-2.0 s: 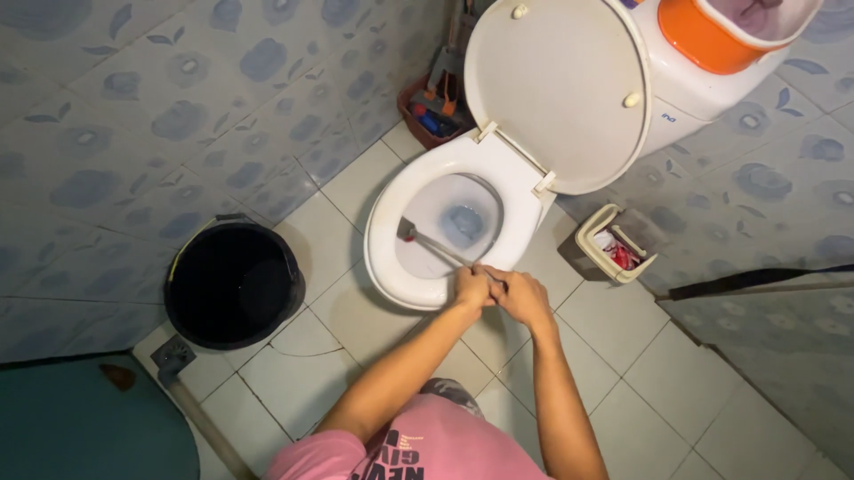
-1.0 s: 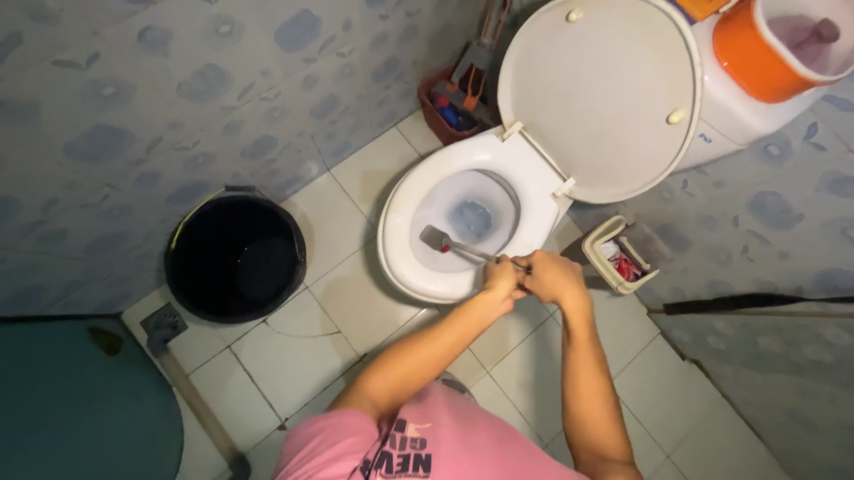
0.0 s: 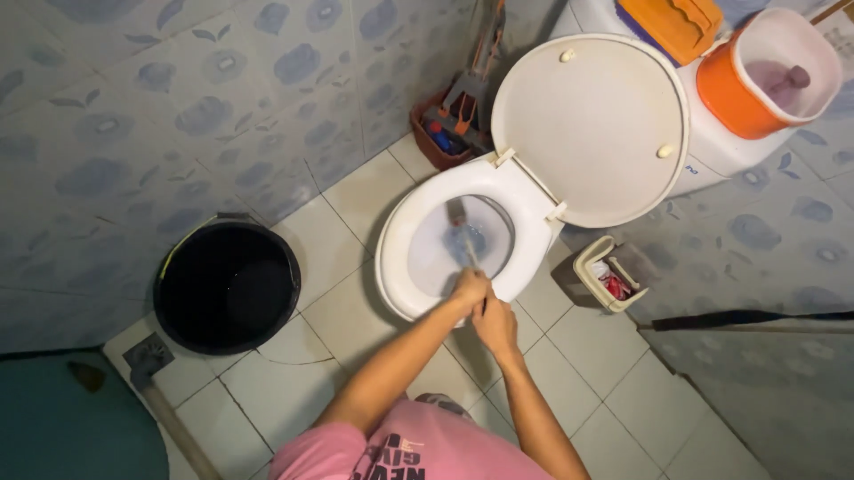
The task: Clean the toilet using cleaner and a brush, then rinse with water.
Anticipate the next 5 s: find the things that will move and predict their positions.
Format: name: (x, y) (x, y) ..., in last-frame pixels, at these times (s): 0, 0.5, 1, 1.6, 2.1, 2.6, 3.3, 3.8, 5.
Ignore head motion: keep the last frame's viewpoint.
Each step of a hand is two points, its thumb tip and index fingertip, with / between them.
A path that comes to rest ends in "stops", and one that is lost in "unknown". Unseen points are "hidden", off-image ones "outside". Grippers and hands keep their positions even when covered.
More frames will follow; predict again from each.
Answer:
grey toilet brush with red bristles: (471, 256) (477, 279) (473, 290) (452, 298) (431, 298) (413, 268) (426, 258) (422, 248) (432, 284)
left hand: (486, 276)/(486, 283) (481, 296)/(486, 302) (446, 322)/(447, 335) (443, 322)/(443, 331) (424, 326)/(424, 328) (406, 315)/(408, 303) (404, 293)/(406, 292) (401, 283)/(402, 266) (415, 319)/(416, 319)
right hand: (476, 303)/(482, 282) (464, 324)/(480, 299) (477, 296)/(480, 281) (446, 290)/(449, 295) (437, 279)/(430, 287) (413, 281)/(409, 277) (420, 258)/(421, 263) (414, 249)/(423, 243) (427, 289)/(428, 296)

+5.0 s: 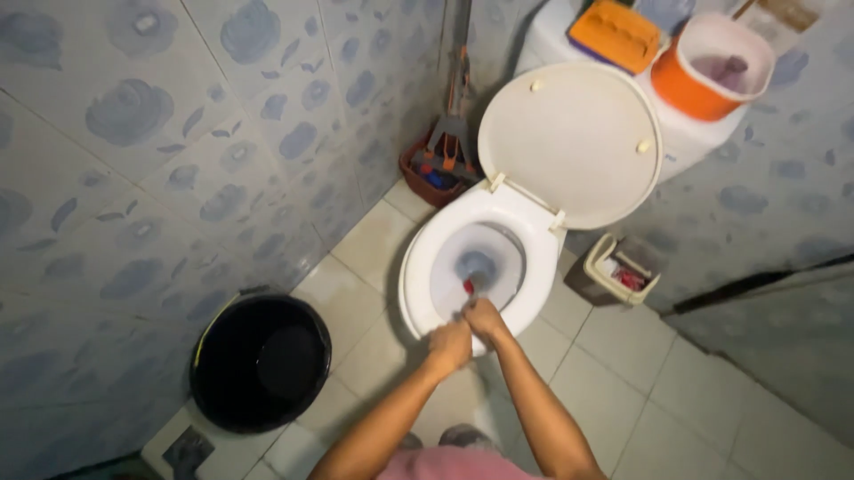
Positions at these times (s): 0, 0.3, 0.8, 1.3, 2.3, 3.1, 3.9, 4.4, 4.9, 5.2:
grey toilet brush with red bristles: (467, 307) (474, 305) (465, 300) (470, 302) (464, 301) (458, 273) (462, 307) (446, 337) (445, 327) (442, 311)
left hand: (459, 344)/(459, 343) (464, 327)/(463, 324) (469, 313)/(463, 308) (474, 322)/(469, 318) (466, 312)/(463, 307) (450, 279)/(451, 279) (452, 321)/(453, 313) (433, 347)/(437, 336) (426, 362)/(426, 351) (443, 355)/(443, 347)
right hand: (463, 313)/(464, 319) (467, 303)/(466, 311) (472, 311)/(461, 314) (479, 317)/(473, 302) (511, 314)/(500, 309) (537, 329)/(526, 323) (521, 315)/(511, 311) (460, 345)/(446, 325) (451, 333)/(444, 329) (447, 319)/(437, 306)

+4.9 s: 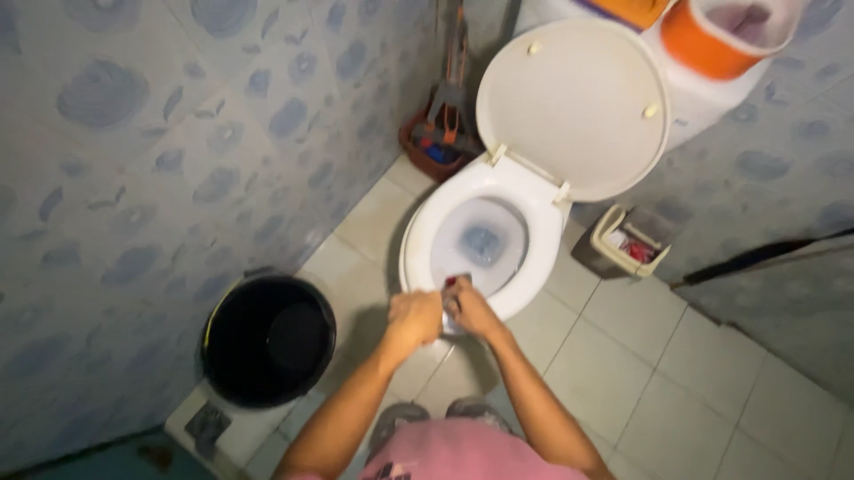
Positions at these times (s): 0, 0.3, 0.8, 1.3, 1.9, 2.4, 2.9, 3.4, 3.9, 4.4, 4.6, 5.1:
grey toilet brush with red bristles: (444, 300) (443, 284) (458, 252) (476, 268) (490, 289) (493, 286) (500, 289) (466, 314) (460, 309) (445, 300) (455, 303) (456, 252)
left hand: (424, 334)/(425, 323) (442, 327)/(443, 320) (455, 280)/(449, 273) (474, 284)/(479, 295) (489, 301)/(485, 320) (494, 301)/(496, 290) (502, 305)/(507, 311) (459, 340)/(458, 348) (453, 329)/(450, 338) (443, 324)/(441, 315) (440, 341)/(438, 344) (445, 281)/(444, 267)
right hand: (451, 306)/(444, 302) (447, 292)/(437, 279) (461, 263)/(455, 249) (471, 272)/(478, 258) (482, 285)/(485, 277) (482, 283)/(483, 294) (495, 290)/(494, 291) (462, 307)/(467, 325) (458, 299)/(461, 313) (442, 289)/(440, 296) (444, 296)/(442, 303) (456, 253)/(452, 246)

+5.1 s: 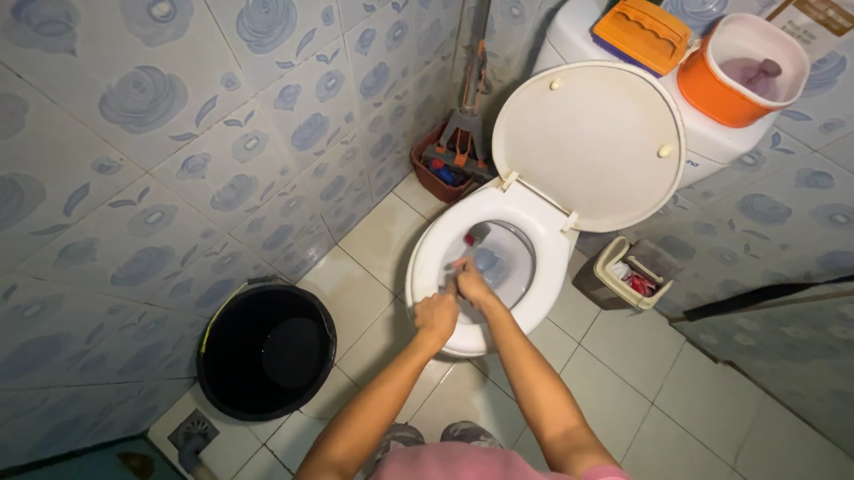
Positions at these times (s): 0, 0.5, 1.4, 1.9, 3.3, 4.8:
grey toilet brush with red bristles: (458, 271) (496, 312) (472, 308) (440, 303) (453, 319) (459, 267)
left hand: (447, 299)/(446, 285) (492, 326)/(495, 338) (468, 330)/(467, 328) (436, 335)/(433, 330) (439, 350)/(433, 345) (448, 280)/(446, 280)
right hand: (457, 271)/(453, 265) (491, 307)/(488, 306) (470, 305)/(471, 310) (440, 298)/(434, 305) (451, 313)/(445, 312) (465, 261)/(466, 263)

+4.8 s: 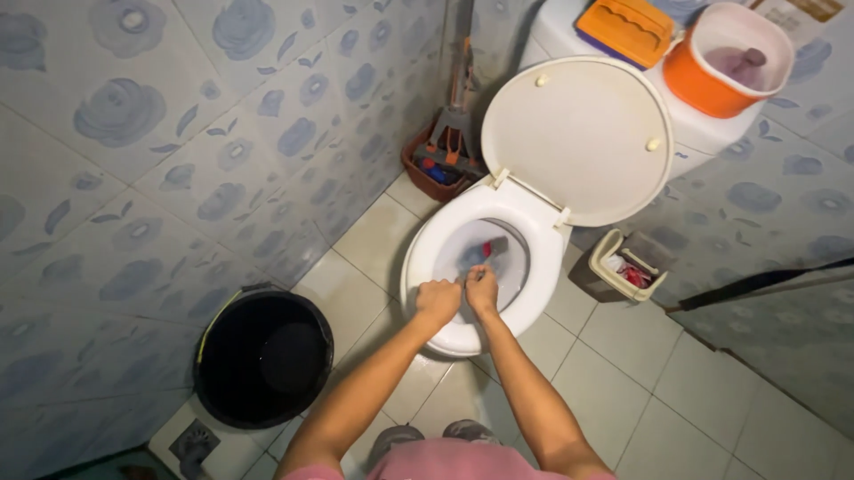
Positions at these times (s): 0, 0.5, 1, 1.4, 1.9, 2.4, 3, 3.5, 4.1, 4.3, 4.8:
grey toilet brush with red bristles: (466, 275) (442, 287) (445, 300) (470, 317) (488, 320) (443, 311) (469, 287) (477, 300) (472, 282) (472, 260) (436, 292)
left hand: (454, 288)/(453, 288) (436, 328)/(429, 317) (438, 333)/(433, 322) (464, 337)/(459, 342) (486, 335)/(480, 337) (444, 347)/(444, 344) (472, 311)/(471, 308) (475, 324)/(473, 321) (453, 333)/(450, 304) (454, 309)/(453, 284) (430, 356)/(418, 331)
right hand: (472, 268)/(473, 270) (442, 288)/(435, 291) (439, 298)/(432, 303) (463, 315)/(463, 318) (484, 314)/(490, 313) (440, 313)/(436, 321) (469, 286)/(467, 284) (477, 300)/(475, 304) (459, 291)/(460, 290) (460, 270)/(460, 269) (427, 314)/(427, 311)

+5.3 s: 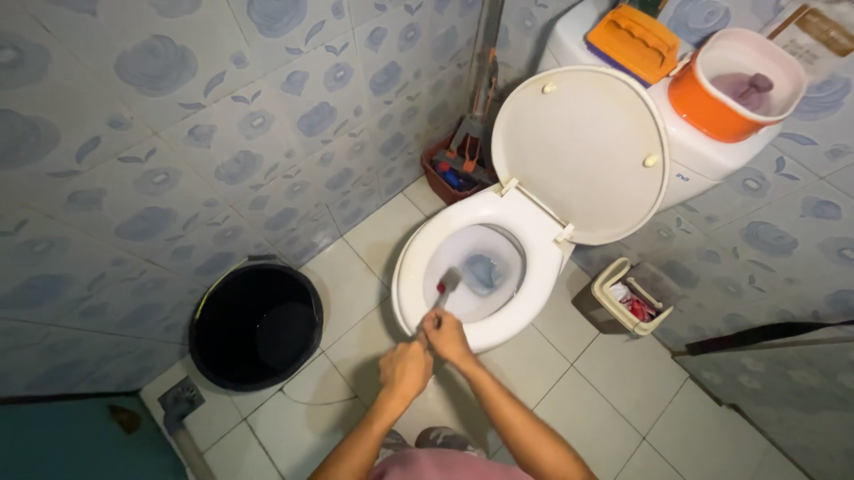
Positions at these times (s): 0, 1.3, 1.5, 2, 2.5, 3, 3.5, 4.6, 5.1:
grey toilet brush with red bristles: (430, 319) (459, 319) (458, 309) (451, 313) (449, 311) (447, 315) (437, 314) (438, 247) (361, 157)
left hand: (428, 355)/(421, 340) (449, 335)/(453, 321) (447, 332)/(446, 328) (434, 333)/(431, 332) (442, 334)/(435, 333) (444, 339)/(440, 342) (427, 348)/(424, 334) (433, 271)/(424, 273) (368, 166)/(364, 170)
right hand: (427, 318)/(427, 322) (455, 311)/(457, 318) (456, 307)/(457, 312) (450, 308)/(451, 312) (448, 305)/(453, 308) (444, 313)/(447, 313) (428, 323)/(436, 313) (431, 266)/(444, 254) (368, 162)/(372, 161)

